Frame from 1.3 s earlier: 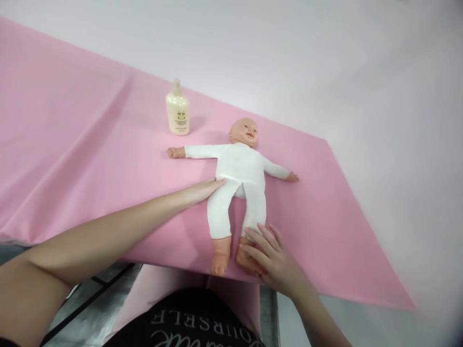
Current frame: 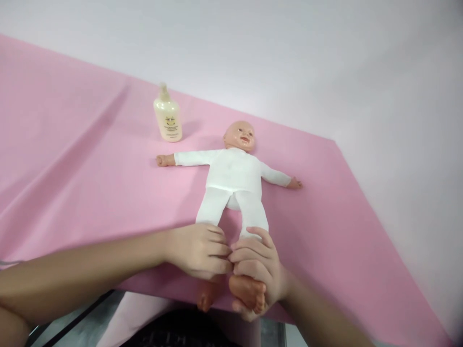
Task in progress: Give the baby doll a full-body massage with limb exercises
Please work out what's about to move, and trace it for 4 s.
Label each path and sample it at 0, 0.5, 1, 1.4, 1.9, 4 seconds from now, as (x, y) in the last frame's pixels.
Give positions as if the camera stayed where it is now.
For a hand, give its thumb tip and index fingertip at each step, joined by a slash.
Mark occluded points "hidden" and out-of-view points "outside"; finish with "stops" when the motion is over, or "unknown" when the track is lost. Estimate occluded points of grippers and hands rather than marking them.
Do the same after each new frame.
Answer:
left hand: (224, 273)/(227, 271) (225, 277)/(219, 272) (223, 254)/(227, 258) (223, 242)/(229, 248) (224, 230)/(230, 236) (234, 149)/(226, 142)
right hand: (234, 300)/(235, 274) (238, 317)/(228, 271) (231, 261)/(231, 256) (224, 288)/(234, 270) (223, 285)/(225, 284) (264, 196)/(262, 197)

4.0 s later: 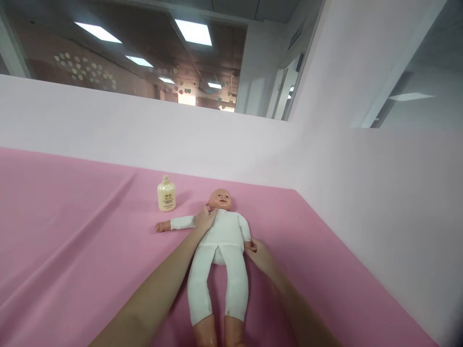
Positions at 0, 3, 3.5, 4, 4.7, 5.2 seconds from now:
right hand: (244, 246)/(244, 248) (233, 243)/(224, 243) (232, 246)/(244, 228) (232, 256)/(227, 233) (209, 225)/(215, 209) (208, 226)/(211, 213)

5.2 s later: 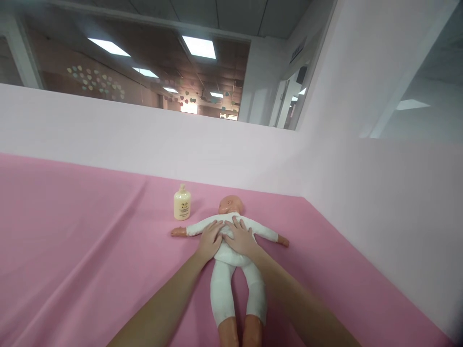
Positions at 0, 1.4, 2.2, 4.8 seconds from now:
left hand: (218, 232)/(223, 224) (216, 225)/(223, 224) (232, 235)/(232, 224) unknown
right hand: (223, 235)/(225, 222) (186, 200)/(186, 185) (231, 241)/(226, 227) unknown

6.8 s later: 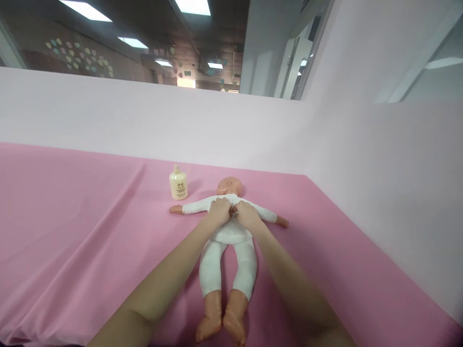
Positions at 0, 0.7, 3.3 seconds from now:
left hand: (230, 210)/(230, 213) (230, 206)/(230, 208) (222, 211)/(223, 207)

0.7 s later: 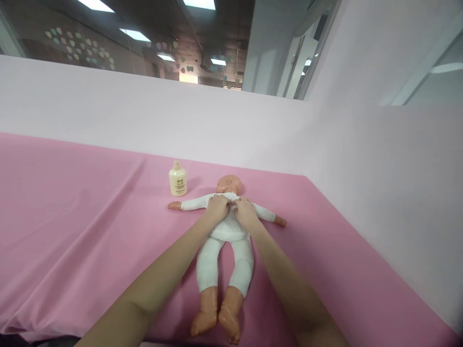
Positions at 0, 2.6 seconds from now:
left hand: (229, 204)/(229, 206) (220, 209)/(222, 205)

